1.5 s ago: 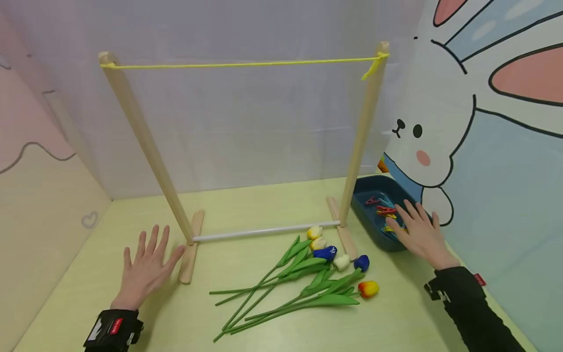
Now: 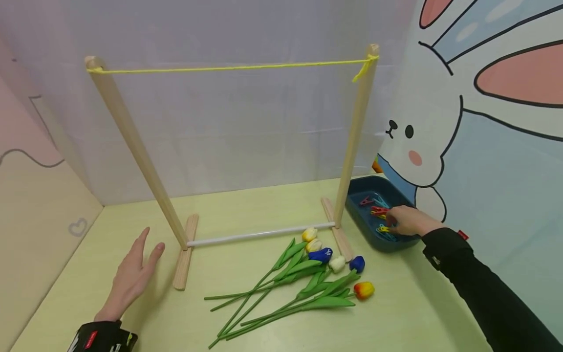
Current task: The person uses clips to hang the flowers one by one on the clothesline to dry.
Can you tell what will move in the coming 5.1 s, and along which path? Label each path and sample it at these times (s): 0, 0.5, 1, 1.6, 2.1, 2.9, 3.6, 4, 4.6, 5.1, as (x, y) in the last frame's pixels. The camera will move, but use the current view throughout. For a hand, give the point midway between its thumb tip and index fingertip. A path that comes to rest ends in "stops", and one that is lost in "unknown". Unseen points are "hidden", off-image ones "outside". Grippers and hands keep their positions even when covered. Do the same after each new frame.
yellow clothespin: (384, 229) (385, 228) (385, 218) (385, 219) (373, 216) (349, 213) (349, 212) (350, 212) stops
blue tulip with green stem: (275, 280) (275, 280) (275, 280) (275, 280) (275, 280) (275, 280) (275, 280) (277, 279) (275, 273) (271, 265)
left hand: (152, 237) (154, 237) (154, 236) (166, 240) (192, 247) (250, 272) (258, 284) (260, 291) (258, 285) (251, 276)
right hand: (387, 231) (386, 229) (385, 221) (381, 214) (372, 211) (349, 207) (348, 208) (351, 207) stops

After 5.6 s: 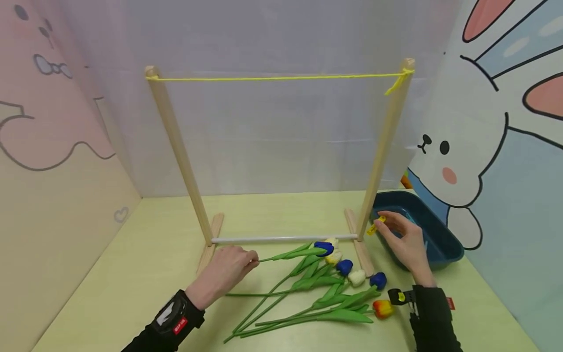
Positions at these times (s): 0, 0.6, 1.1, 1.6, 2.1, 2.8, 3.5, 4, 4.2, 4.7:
yellow clothespin: (376, 226) (375, 227) (375, 226) (376, 225) (367, 216) (350, 194) (324, 155) (295, 127) (281, 108) (239, 72)
blue tulip with green stem: (273, 258) (257, 239) (250, 225) (239, 210) (231, 191) (214, 168) (206, 149) (201, 145) stops
left hand: (256, 265) (237, 240) (231, 223) (220, 202) (209, 178) (199, 151) (197, 133) (194, 129) stops
right hand: (376, 221) (376, 220) (376, 221) (377, 219) (371, 212) (354, 188) (326, 146) (298, 118) (284, 98) (242, 51)

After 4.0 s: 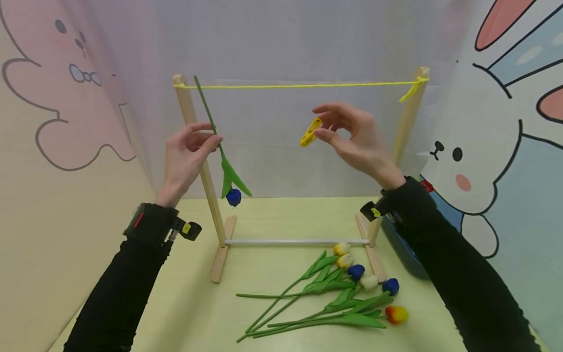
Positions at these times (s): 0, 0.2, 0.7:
yellow clothespin: (311, 132) (299, 114) (261, 80)
right hand: (314, 124) (302, 104) (264, 62)

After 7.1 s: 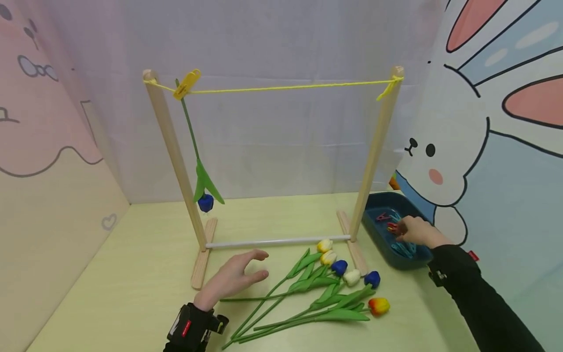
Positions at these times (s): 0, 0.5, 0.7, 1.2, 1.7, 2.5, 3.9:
turquoise clothespin: (395, 217) (395, 217) (395, 217) (395, 218) (390, 223) (376, 213) (378, 216)
left hand: (268, 264) (269, 273) (269, 276) (269, 295) (268, 300) (267, 302) (268, 294)
right hand: (396, 238) (396, 243) (396, 244) (396, 243) (390, 226) (376, 215) (378, 210)

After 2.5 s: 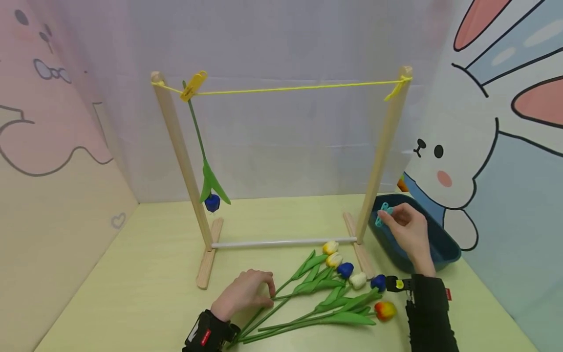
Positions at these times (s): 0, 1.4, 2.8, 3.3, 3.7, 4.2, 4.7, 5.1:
blue tulip with green stem: (294, 294) (294, 286) (277, 236) (273, 232) (271, 230) (268, 231) (254, 227) (244, 216)
left hand: (271, 303) (273, 295) (263, 253) (255, 246) (253, 243) (246, 239) (236, 231) (225, 227)

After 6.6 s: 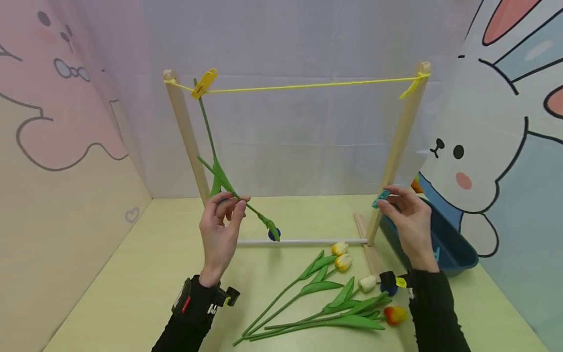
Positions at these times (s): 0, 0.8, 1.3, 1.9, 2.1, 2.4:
turquoise clothespin: (380, 199) (340, 164) (314, 134) (287, 112) (278, 106) (265, 93)
blue tulip with green stem: (248, 206) (244, 180) (243, 169) (239, 160) (238, 158) (238, 154)
left hand: (238, 201) (242, 176) (241, 163) (238, 152) (237, 148) (237, 145)
right hand: (380, 197) (346, 165) (319, 132) (295, 105) (287, 97) (272, 82)

